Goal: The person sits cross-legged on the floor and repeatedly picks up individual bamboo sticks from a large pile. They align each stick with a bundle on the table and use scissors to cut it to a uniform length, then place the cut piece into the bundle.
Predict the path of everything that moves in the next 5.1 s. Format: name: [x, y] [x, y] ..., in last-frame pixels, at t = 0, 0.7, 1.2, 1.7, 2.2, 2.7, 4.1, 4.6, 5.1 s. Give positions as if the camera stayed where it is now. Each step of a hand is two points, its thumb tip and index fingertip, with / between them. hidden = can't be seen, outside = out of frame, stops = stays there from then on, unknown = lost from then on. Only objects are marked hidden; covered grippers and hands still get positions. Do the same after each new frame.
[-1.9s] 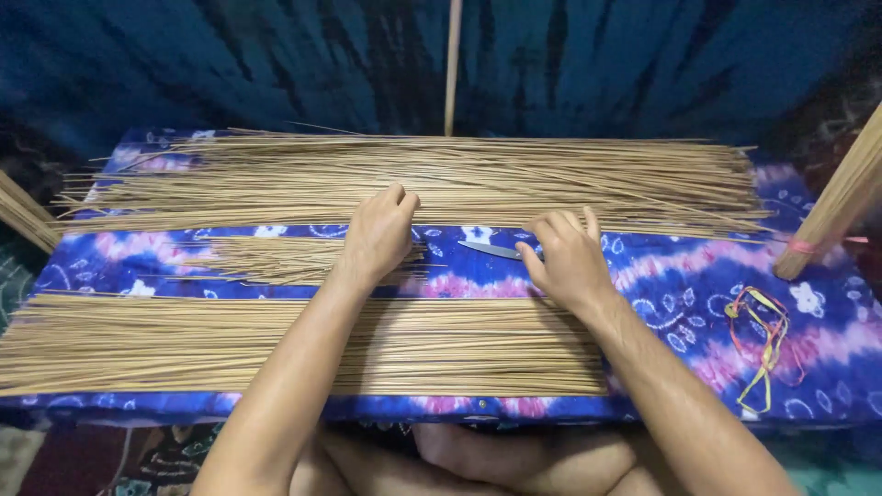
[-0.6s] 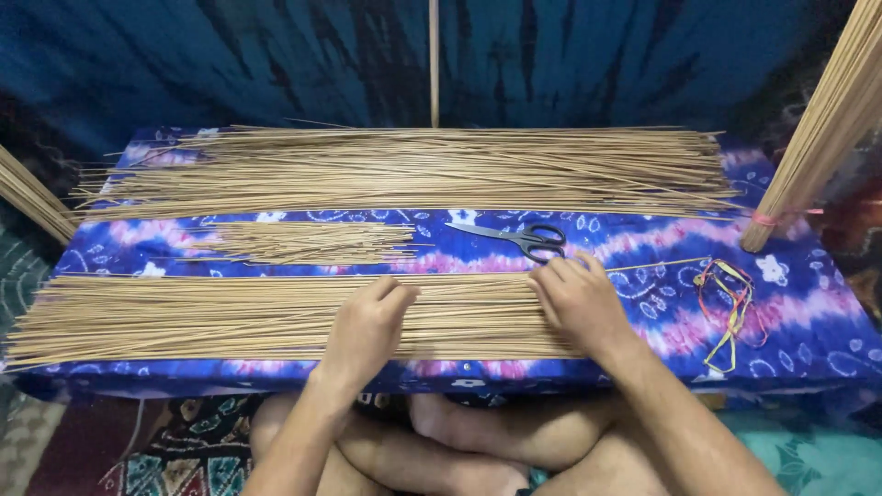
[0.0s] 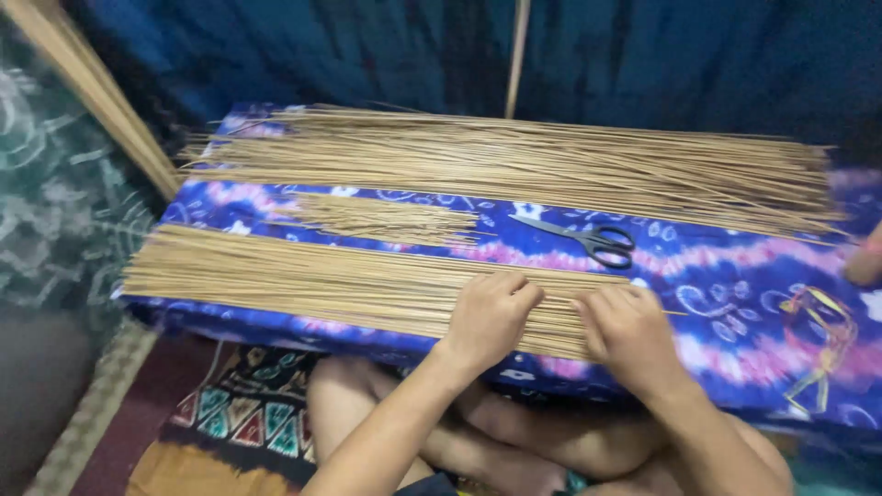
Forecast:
thin bamboo stick: [400, 271] [369, 269] [363, 247] [365, 250] [363, 255] [362, 260] [366, 310] [363, 319] [363, 331]
thin trimmed bamboo stick: hidden hidden hidden hidden hidden [373, 266] [379, 306] [370, 313] [363, 324]
left hand: [534, 297]/[531, 301] [518, 277]/[520, 276] [519, 274]/[517, 277] [495, 289]/[498, 280] [496, 300]/[496, 289] [495, 294]/[501, 285] [526, 309]/[537, 309] [534, 314]/[551, 307] [553, 327]/[565, 331]
right hand: [580, 307]/[577, 299] [647, 293]/[647, 284] [640, 301]/[629, 289] [635, 299]/[632, 294] [635, 303]/[632, 297] [635, 306]/[630, 303] [671, 316]/[684, 302] [670, 316]/[683, 307] [674, 319]/[687, 314]

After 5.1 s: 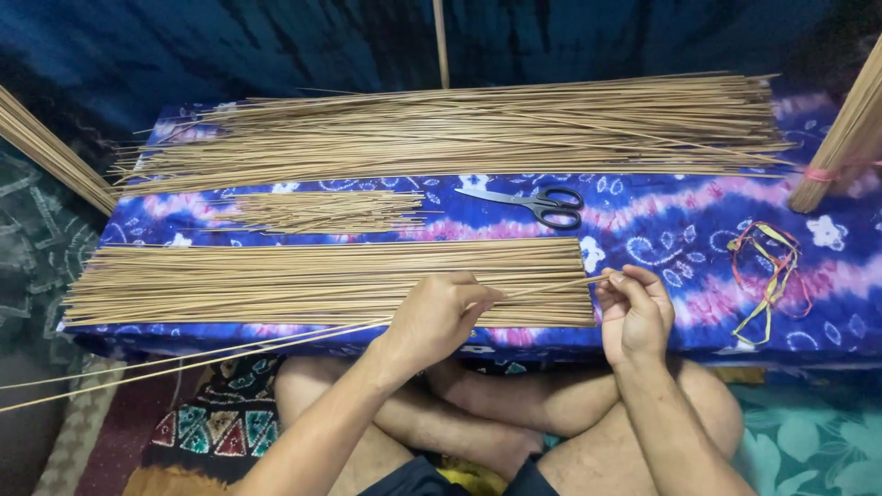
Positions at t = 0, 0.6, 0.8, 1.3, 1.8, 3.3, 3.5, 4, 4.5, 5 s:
thin bamboo stick: [303, 340] [304, 342] [300, 347] [270, 339] [309, 286] [494, 291] [537, 296] [554, 325] [583, 344] [539, 329]
thin trimmed bamboo stick: [303, 333] [304, 336] [300, 342] [268, 328] [310, 290] hidden hidden hidden hidden hidden
left hand: [487, 305]/[500, 308] [475, 303]/[488, 304] [473, 308]/[482, 308] [469, 305]/[478, 313] [419, 277]/[419, 279] [478, 299]/[466, 263] [440, 291]/[427, 258] [471, 298]/[456, 267] [465, 298]/[463, 270] [415, 265]/[403, 246]
right hand: [618, 276]/[629, 269] [605, 279]/[620, 266] [606, 281]/[621, 266] [510, 313]/[497, 298] [546, 289]/[536, 286] [518, 318]/[497, 299] [537, 312]/[524, 303] [507, 316]/[489, 301] [515, 330]/[494, 307] [526, 314]/[498, 300]

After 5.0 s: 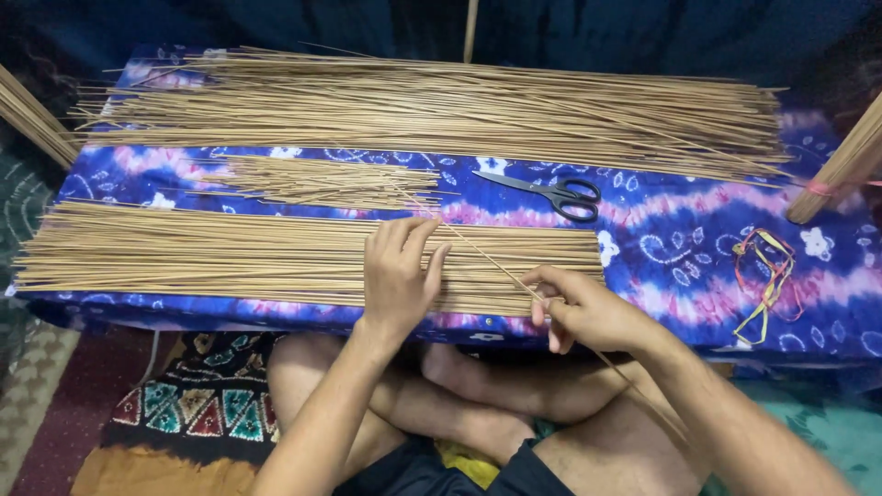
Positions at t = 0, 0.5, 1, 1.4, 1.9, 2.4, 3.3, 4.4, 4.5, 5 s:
black-handled scissors: [546, 192] [546, 192] [546, 192] [546, 192] [549, 192] [546, 211] [483, 231] stops
thin bamboo stick: [565, 318] [506, 310] [488, 309] [470, 287] [454, 275] [446, 284] [453, 283] stops
left hand: [449, 244]/[440, 223] [442, 229]/[443, 218] [448, 233]/[449, 222] [444, 233]/[445, 222] [441, 244]/[444, 231] [434, 247]/[435, 238] [446, 250]/[452, 237] stops
right hand: [554, 303]/[524, 287] [516, 314]/[492, 290] [500, 319]/[476, 294] [524, 272]/[514, 254] [579, 212]/[582, 198] [579, 233]/[583, 209] [481, 263]/[533, 241] [486, 262]/[540, 243] [487, 262]/[541, 243] [495, 261]/[540, 240]

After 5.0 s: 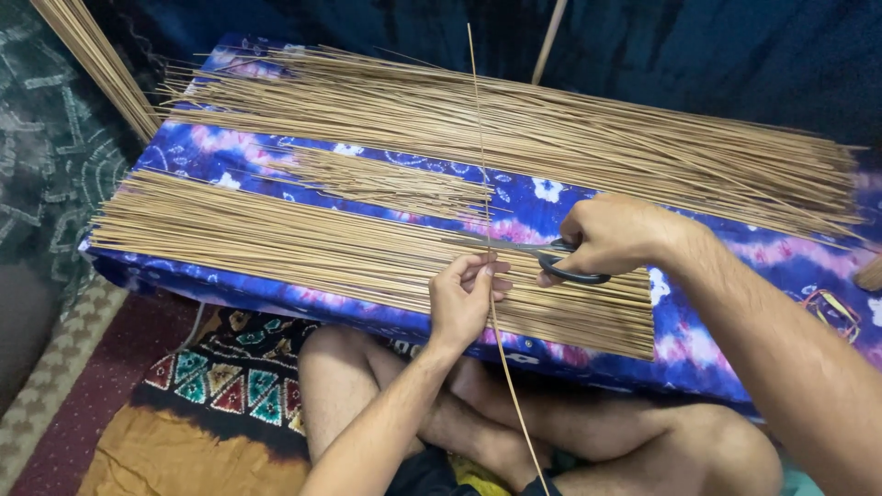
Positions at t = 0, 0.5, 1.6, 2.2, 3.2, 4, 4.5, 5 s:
black-handled scissors: [539, 251] [550, 257] [586, 211] stops
thin bamboo stick: [492, 303] [502, 312] [528, 355] [591, 297] [575, 290] [448, 267] [379, 251] [381, 237]
left hand: [489, 270]/[498, 257] [498, 277]/[505, 267] [464, 239]/[465, 228] [360, 199]/[355, 193] [463, 261]/[460, 261] [489, 278]/[483, 275] [510, 266]/[505, 267] [515, 257]/[511, 258]
right hand: [541, 283]/[589, 267] [557, 288]/[601, 272] [566, 240]/[560, 240] [559, 289]/[554, 298] [606, 297]/[603, 299] [604, 295]/[607, 294] [618, 292]/[623, 290] [674, 295]/[664, 292]

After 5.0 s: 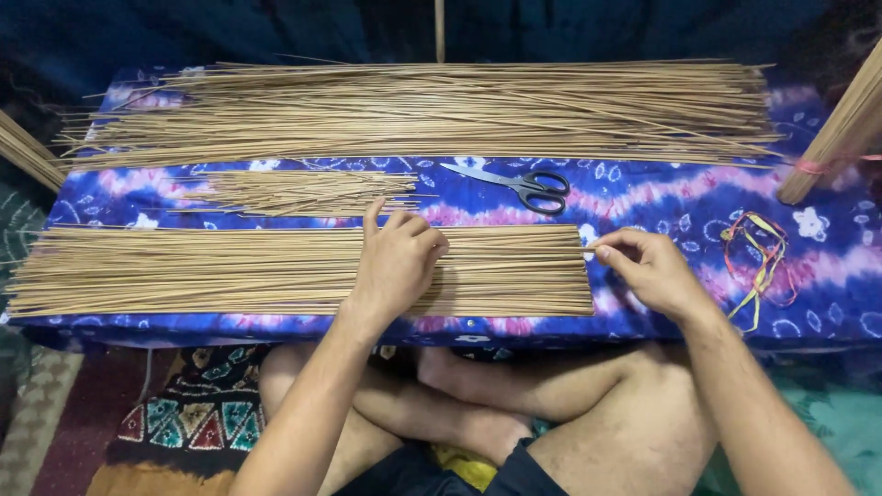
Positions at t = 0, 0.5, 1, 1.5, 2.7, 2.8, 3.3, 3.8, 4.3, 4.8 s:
left hand: [442, 249]/[438, 250] [435, 249]/[433, 248] [432, 249]/[433, 235] [435, 275]/[417, 230] [434, 267]/[417, 228] [434, 268]/[418, 230] [435, 270]/[419, 231] [437, 271]/[420, 231] [436, 273]/[419, 233] [406, 188]/[397, 164]
right hand: [604, 255]/[596, 253] [583, 247]/[582, 235] [597, 248]/[592, 237] [554, 292]/[592, 243] [553, 321]/[595, 257] [552, 323]/[592, 257] [554, 333]/[593, 265] [553, 349]/[595, 276] [549, 355]/[600, 282] [537, 213]/[545, 174]

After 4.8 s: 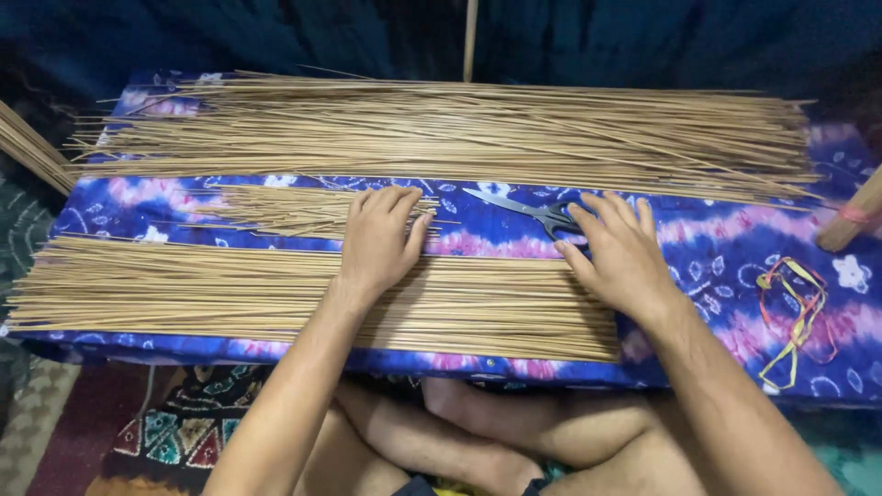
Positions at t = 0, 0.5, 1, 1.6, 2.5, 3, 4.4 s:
thin bamboo stick: hidden [459, 158] [454, 169] [426, 272] [320, 296] [292, 292] [320, 267]
left hand: [429, 219]/[421, 193] [429, 167]/[427, 155] [434, 176]/[435, 160] [456, 279]/[461, 276] [431, 298]/[429, 303] [461, 304]/[457, 309] [451, 288]/[450, 280]
right hand: [564, 251]/[573, 210] [498, 152]/[501, 146] [514, 144]/[517, 139] [500, 279]/[496, 275] [576, 305]/[575, 299] [551, 316]/[551, 312] [605, 293]/[604, 286]

